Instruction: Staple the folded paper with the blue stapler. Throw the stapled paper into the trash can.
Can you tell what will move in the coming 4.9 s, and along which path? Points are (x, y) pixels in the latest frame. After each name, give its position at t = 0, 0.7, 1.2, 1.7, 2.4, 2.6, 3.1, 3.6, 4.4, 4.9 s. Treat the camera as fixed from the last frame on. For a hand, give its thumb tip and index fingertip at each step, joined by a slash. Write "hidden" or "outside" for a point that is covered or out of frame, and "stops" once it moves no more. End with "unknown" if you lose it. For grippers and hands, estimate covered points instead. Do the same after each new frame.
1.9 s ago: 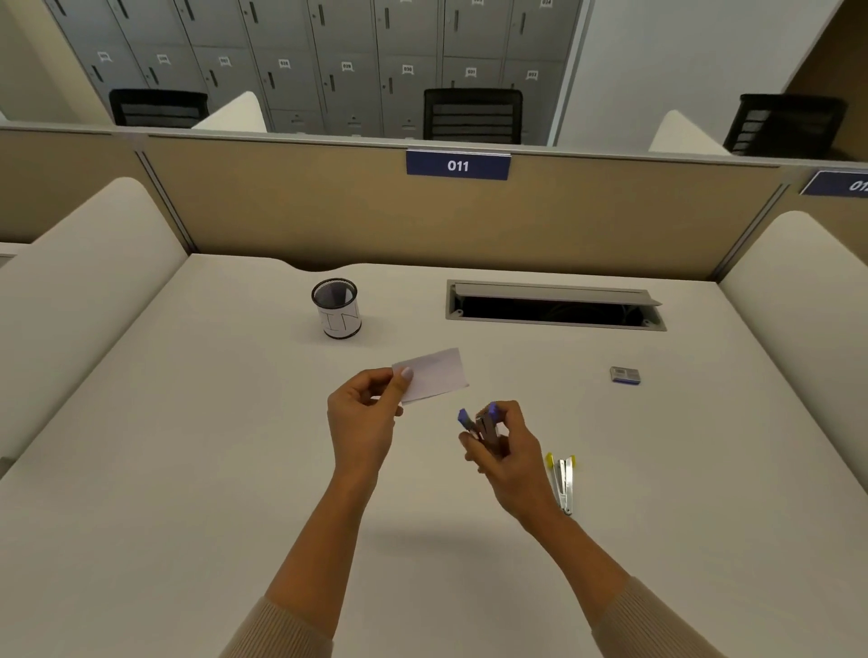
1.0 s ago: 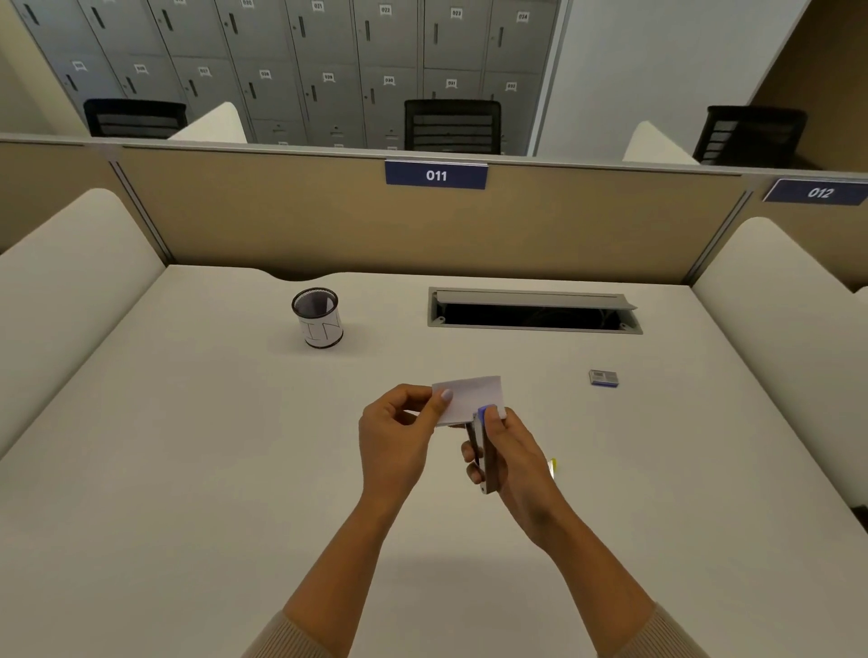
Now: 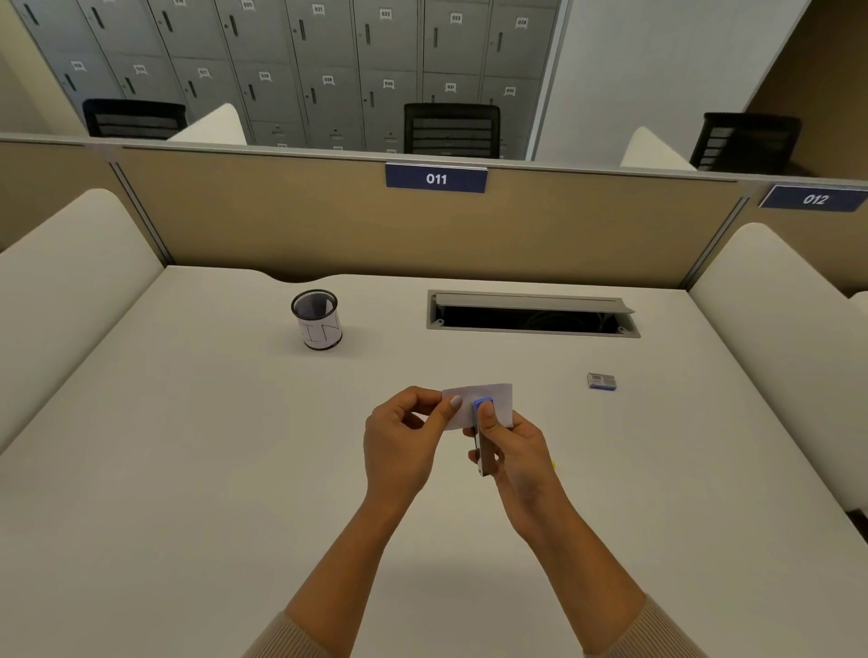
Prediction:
folded white paper: (477, 404) (474, 401) (478, 402) (455, 403) (388, 411) (386, 416) (384, 419) (392, 412) (440, 351) (462, 328)
blue and silver stapler: (484, 438) (477, 436) (482, 443) (491, 440) (448, 465) (434, 471) (426, 474) stops
left hand: (453, 395)/(448, 398) (488, 405)/(480, 406) (484, 396)/(488, 414) (424, 384)/(444, 388) (364, 396)/(380, 405) (360, 403)/(375, 410) (357, 406)/(371, 409) (366, 397)/(381, 403) (403, 352)/(386, 341) (445, 351)/(466, 345)
right hand: (482, 404)/(467, 403) (479, 401)/(458, 405) (491, 401)/(463, 407) (511, 399)/(477, 404) (441, 457)/(450, 452) (433, 463)/(450, 450) (432, 464)/(439, 452) (441, 429)/(438, 425) (458, 361)/(470, 349) (452, 370)/(463, 345)

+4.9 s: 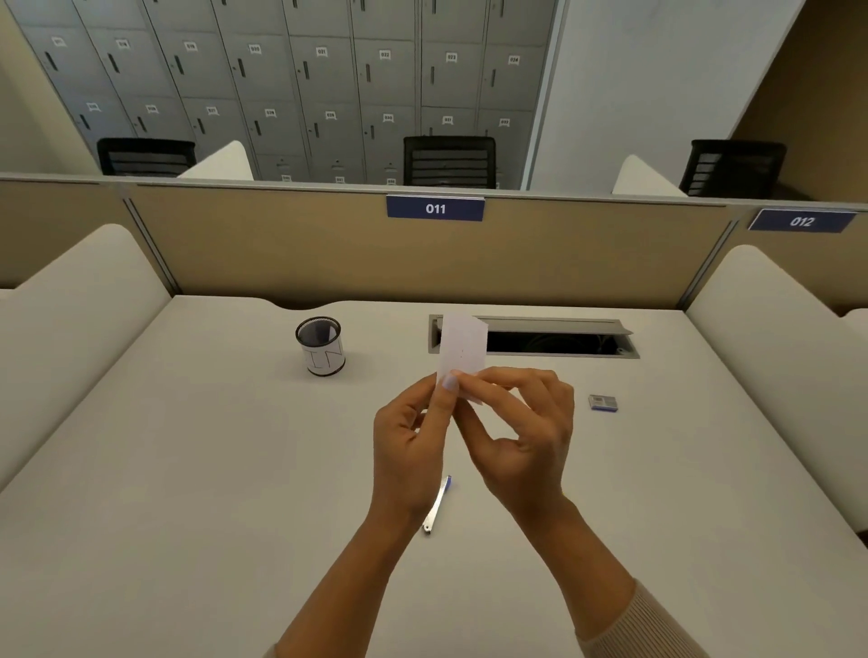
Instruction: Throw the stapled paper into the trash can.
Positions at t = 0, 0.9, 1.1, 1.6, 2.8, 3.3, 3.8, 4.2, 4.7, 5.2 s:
folded white paper: (462, 354) (489, 368) (486, 365) (494, 349) (487, 346) (497, 348) (490, 373) (482, 371) (475, 360) (479, 359)
left hand: (447, 377)/(467, 371) (454, 354)/(468, 362) (473, 363)/(478, 358) (481, 341)/(484, 336) (478, 337)/(475, 327) (469, 335)/(470, 329) (439, 333)/(474, 354) (458, 350)/(477, 363) (412, 336)/(445, 355) (460, 361)/(453, 340)
right hand: (454, 395)/(464, 371) (503, 370)/(498, 363) (506, 370)/(500, 367) (518, 353)/(505, 349) (498, 339)/(492, 334) (504, 340)/(503, 336) (501, 375)/(506, 355) (500, 377)/(509, 349) (502, 373)/(500, 355) (506, 363)/(513, 344)

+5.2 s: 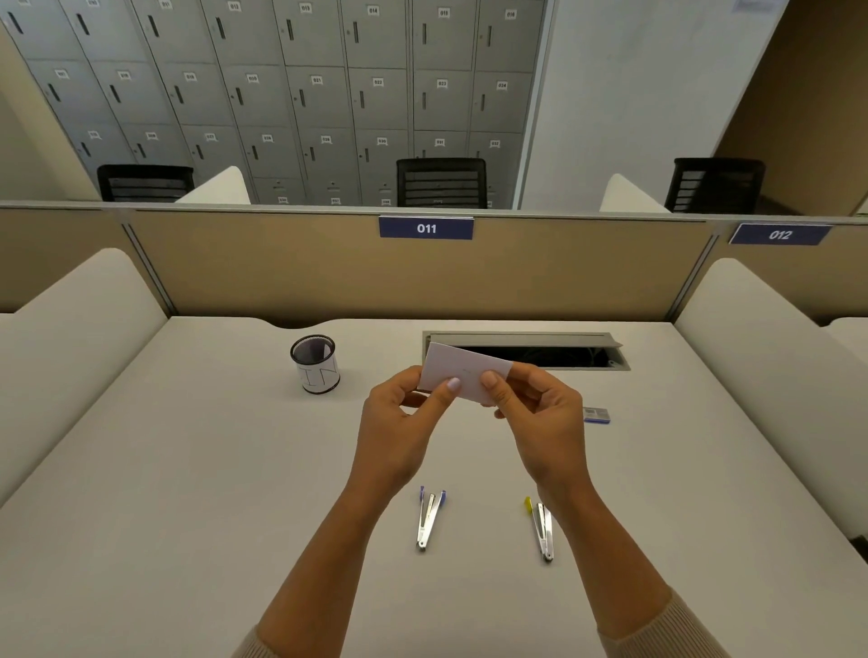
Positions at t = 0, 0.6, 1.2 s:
folded white paper: (465, 373) (461, 391) (384, 384)
left hand: (447, 375)/(440, 355) (396, 426)/(385, 410) (336, 477)/(321, 452)
right hand: (491, 376)/(497, 358) (486, 400)/(491, 391) (401, 379)/(410, 373)

